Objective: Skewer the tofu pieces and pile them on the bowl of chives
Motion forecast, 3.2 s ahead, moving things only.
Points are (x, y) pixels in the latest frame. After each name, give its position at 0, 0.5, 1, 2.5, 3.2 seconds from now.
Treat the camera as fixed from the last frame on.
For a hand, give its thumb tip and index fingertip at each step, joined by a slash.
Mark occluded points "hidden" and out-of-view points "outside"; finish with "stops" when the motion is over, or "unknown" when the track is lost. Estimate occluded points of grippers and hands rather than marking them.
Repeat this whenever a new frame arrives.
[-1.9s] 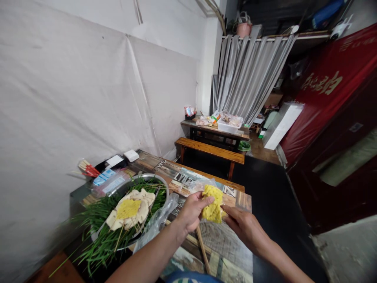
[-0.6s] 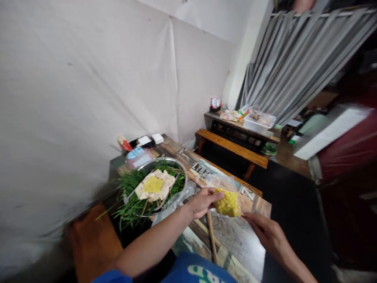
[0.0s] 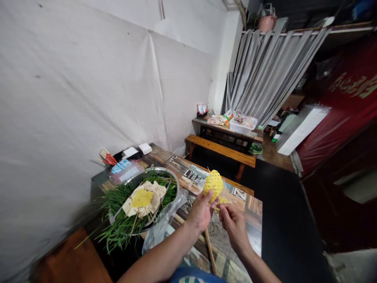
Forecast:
yellow scored tofu piece: (213, 186) (205, 183) (204, 184) (146, 199) (143, 196)
thin bamboo skewer: (217, 208) (212, 208) (207, 209) hidden hidden
left hand: (211, 192)/(213, 189) (207, 185)/(211, 190) (208, 193)/(212, 195) (136, 203)/(137, 196) unknown

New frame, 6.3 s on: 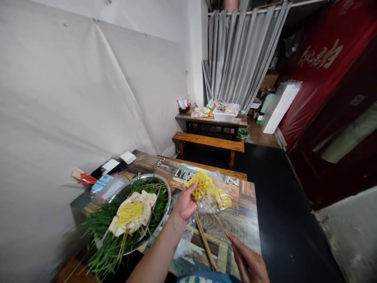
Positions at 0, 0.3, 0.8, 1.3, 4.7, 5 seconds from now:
yellow scored tofu piece: (200, 185) (191, 185) (193, 187) (193, 185) (208, 199) (212, 201)
thin bamboo skewer: (220, 224) (220, 227) (222, 231) (223, 228) hidden (232, 229)
left hand: (197, 184)/(200, 180) (189, 185)/(190, 181) (194, 188)/(194, 184) (196, 187)/(195, 181) (210, 196)/(214, 192) (212, 197)/(217, 192)
right hand: (235, 253)/(227, 238) (236, 263)/(227, 246) (240, 270)/(230, 252) (242, 267)/(230, 249) unknown

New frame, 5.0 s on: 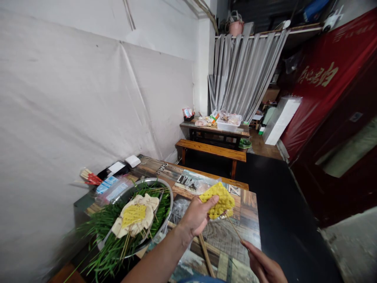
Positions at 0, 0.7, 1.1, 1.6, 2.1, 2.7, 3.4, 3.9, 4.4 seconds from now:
yellow scored tofu piece: (217, 200) (220, 204) (220, 204) (222, 207) (223, 207) (224, 209) (225, 210) (241, 228) (246, 234)
left hand: (218, 196)/(222, 193) (215, 194)/(218, 190) (217, 193)/(219, 192) (222, 198)/(223, 196) (217, 195)/(219, 195) (222, 197)/(222, 201) (220, 204)/(223, 196) (240, 229)/(242, 222) (242, 236)/(244, 231)
right hand: (251, 259)/(241, 244) (246, 253)/(237, 236) (250, 254)/(238, 236) (251, 255)/(241, 236) (251, 250)/(240, 233) (252, 251)/(241, 235) (248, 243)/(239, 230) (250, 244)/(242, 239) (247, 239)/(241, 242)

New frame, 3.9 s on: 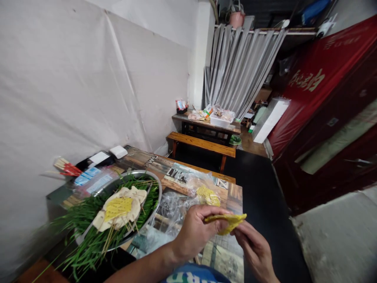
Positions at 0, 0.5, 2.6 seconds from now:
yellow scored tofu piece: (230, 222) (235, 228) (113, 211)
left hand: (230, 223)/(232, 217) (232, 231)/(235, 225) (115, 218)/(115, 217)
right hand: (237, 237)/(230, 233) (234, 231)/(229, 235) (194, 252)/(197, 252)

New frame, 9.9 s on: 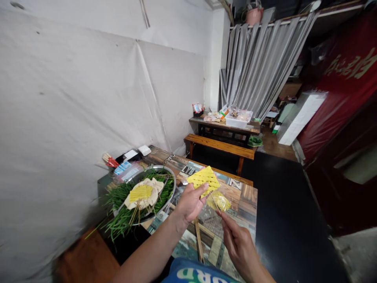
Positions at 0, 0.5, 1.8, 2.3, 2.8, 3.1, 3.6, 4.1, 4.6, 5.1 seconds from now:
yellow scored tofu piece: (204, 182) (205, 183) (204, 187) (207, 191) (209, 190) (211, 192) (206, 192) (197, 189) (191, 193) (188, 197)
thin bamboo skewer: (216, 205) (214, 202) (214, 206) (214, 207) (216, 206) (217, 207) (215, 204) (208, 200) hidden hidden
left hand: (211, 184)/(209, 172) (210, 185)/(210, 172) (203, 181)/(207, 176) (209, 185)/(213, 180) (205, 180)/(207, 177) (207, 182)/(211, 179) (202, 181)/(205, 177) (190, 177)/(197, 175) (186, 185)/(190, 180) (183, 193)/(187, 188)
right hand: (224, 226)/(216, 212) (223, 222)/(215, 210) (219, 221)/(213, 212) (219, 219)/(211, 210) (220, 218)/(213, 210) (220, 215)/(214, 211) (217, 214)/(212, 211) (211, 208)/(207, 205) (203, 212)/(198, 207) (200, 208)/(196, 214)

